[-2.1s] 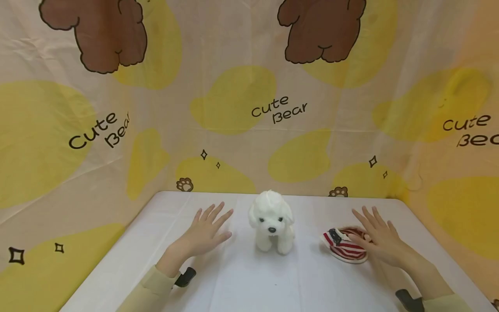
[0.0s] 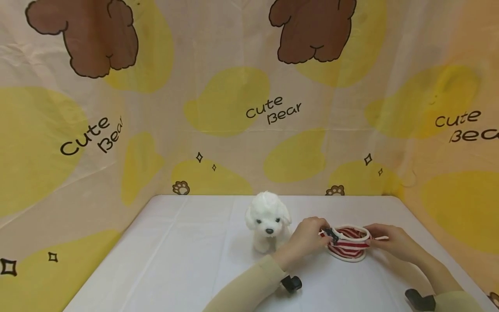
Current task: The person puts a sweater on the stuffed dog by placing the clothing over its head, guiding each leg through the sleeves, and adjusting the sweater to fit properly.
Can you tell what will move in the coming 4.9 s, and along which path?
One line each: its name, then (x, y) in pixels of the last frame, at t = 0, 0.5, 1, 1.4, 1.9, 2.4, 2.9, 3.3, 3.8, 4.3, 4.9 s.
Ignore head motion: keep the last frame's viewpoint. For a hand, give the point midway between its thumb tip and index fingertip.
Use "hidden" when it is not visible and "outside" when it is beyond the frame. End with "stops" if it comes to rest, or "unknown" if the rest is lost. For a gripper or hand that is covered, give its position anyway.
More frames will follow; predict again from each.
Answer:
red and white striped sweater: (349, 243) (349, 243) (351, 230) (337, 211) (302, 192) (273, 189) (265, 197) (264, 201) stops
left hand: (328, 234) (326, 234) (326, 220) (312, 197) (276, 179) (249, 175) (242, 185) (241, 193) (243, 197) (234, 194) (245, 213)
right hand: (361, 237) (362, 236) (365, 225) (355, 208) (319, 188) (291, 182) (278, 190) (277, 196) (278, 199) (290, 192) (283, 212)

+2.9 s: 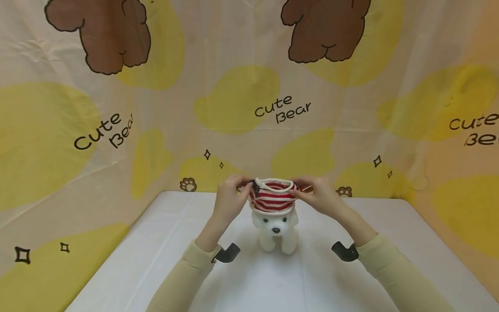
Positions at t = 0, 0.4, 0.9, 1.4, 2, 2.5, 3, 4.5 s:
red and white striped sweater: (273, 196) (272, 200) (274, 202) (273, 200) (273, 200) (274, 200) (277, 205) (278, 212)
white stuffed dog: (276, 226) (276, 226) (276, 226) (276, 226) (276, 226) (276, 226) (276, 226) (279, 216)
left hand: (250, 184) (249, 191) (251, 196) (242, 193) (252, 212) (256, 213) (258, 219) (256, 228)
right hand: (286, 189) (285, 196) (286, 198) (298, 192) (290, 212) (287, 212) (293, 218) (297, 227)

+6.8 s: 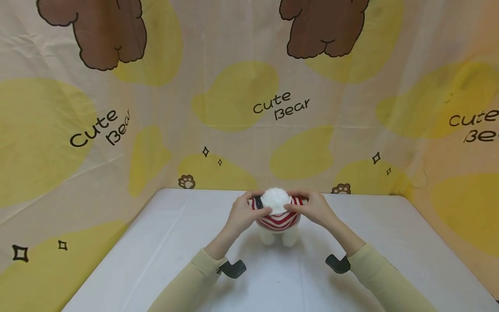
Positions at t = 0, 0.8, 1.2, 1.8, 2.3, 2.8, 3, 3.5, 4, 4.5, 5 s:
red and white striped sweater: (278, 219) (280, 223) (279, 224) (279, 228) (280, 227) (281, 229) (281, 230) (280, 227) stops
left hand: (265, 201) (268, 205) (265, 206) (264, 211) (265, 211) (266, 214) (266, 214) (263, 210) (272, 206) stops
right hand: (283, 200) (287, 206) (288, 206) (288, 210) (287, 210) (288, 211) (288, 212) (289, 210) (289, 209) (289, 209) (300, 224)

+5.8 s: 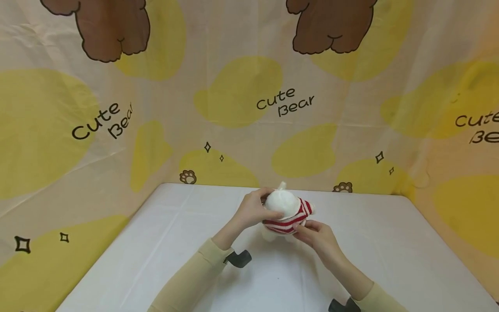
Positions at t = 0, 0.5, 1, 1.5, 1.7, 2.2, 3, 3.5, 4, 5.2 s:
right hand: (294, 225) (293, 225) (292, 230) (291, 235) (290, 236) (290, 240) (288, 225) (286, 226) (288, 230) (286, 238)

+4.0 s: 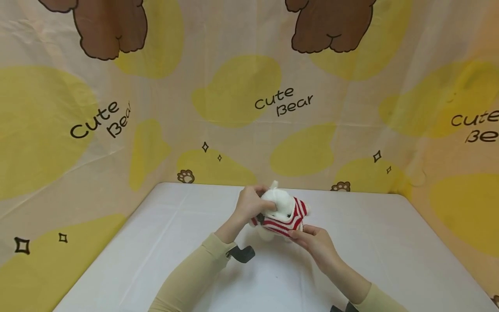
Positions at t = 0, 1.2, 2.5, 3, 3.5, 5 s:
right hand: (288, 231) (287, 239) (306, 220) (301, 204) (301, 207) (299, 220)

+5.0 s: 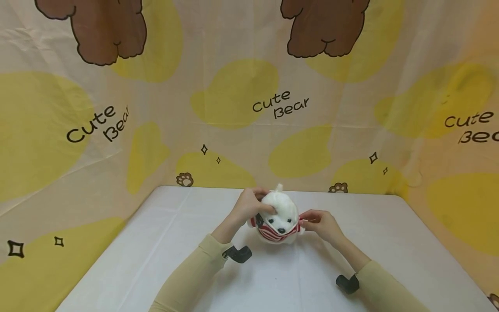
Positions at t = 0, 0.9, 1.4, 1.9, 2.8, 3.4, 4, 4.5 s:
left hand: (273, 204) (275, 200) (266, 196) (256, 211) (250, 216) (252, 222) (254, 216) (253, 213)
right hand: (297, 221) (289, 196) (277, 200) (278, 199) (279, 202) (280, 202) (300, 198) (302, 216)

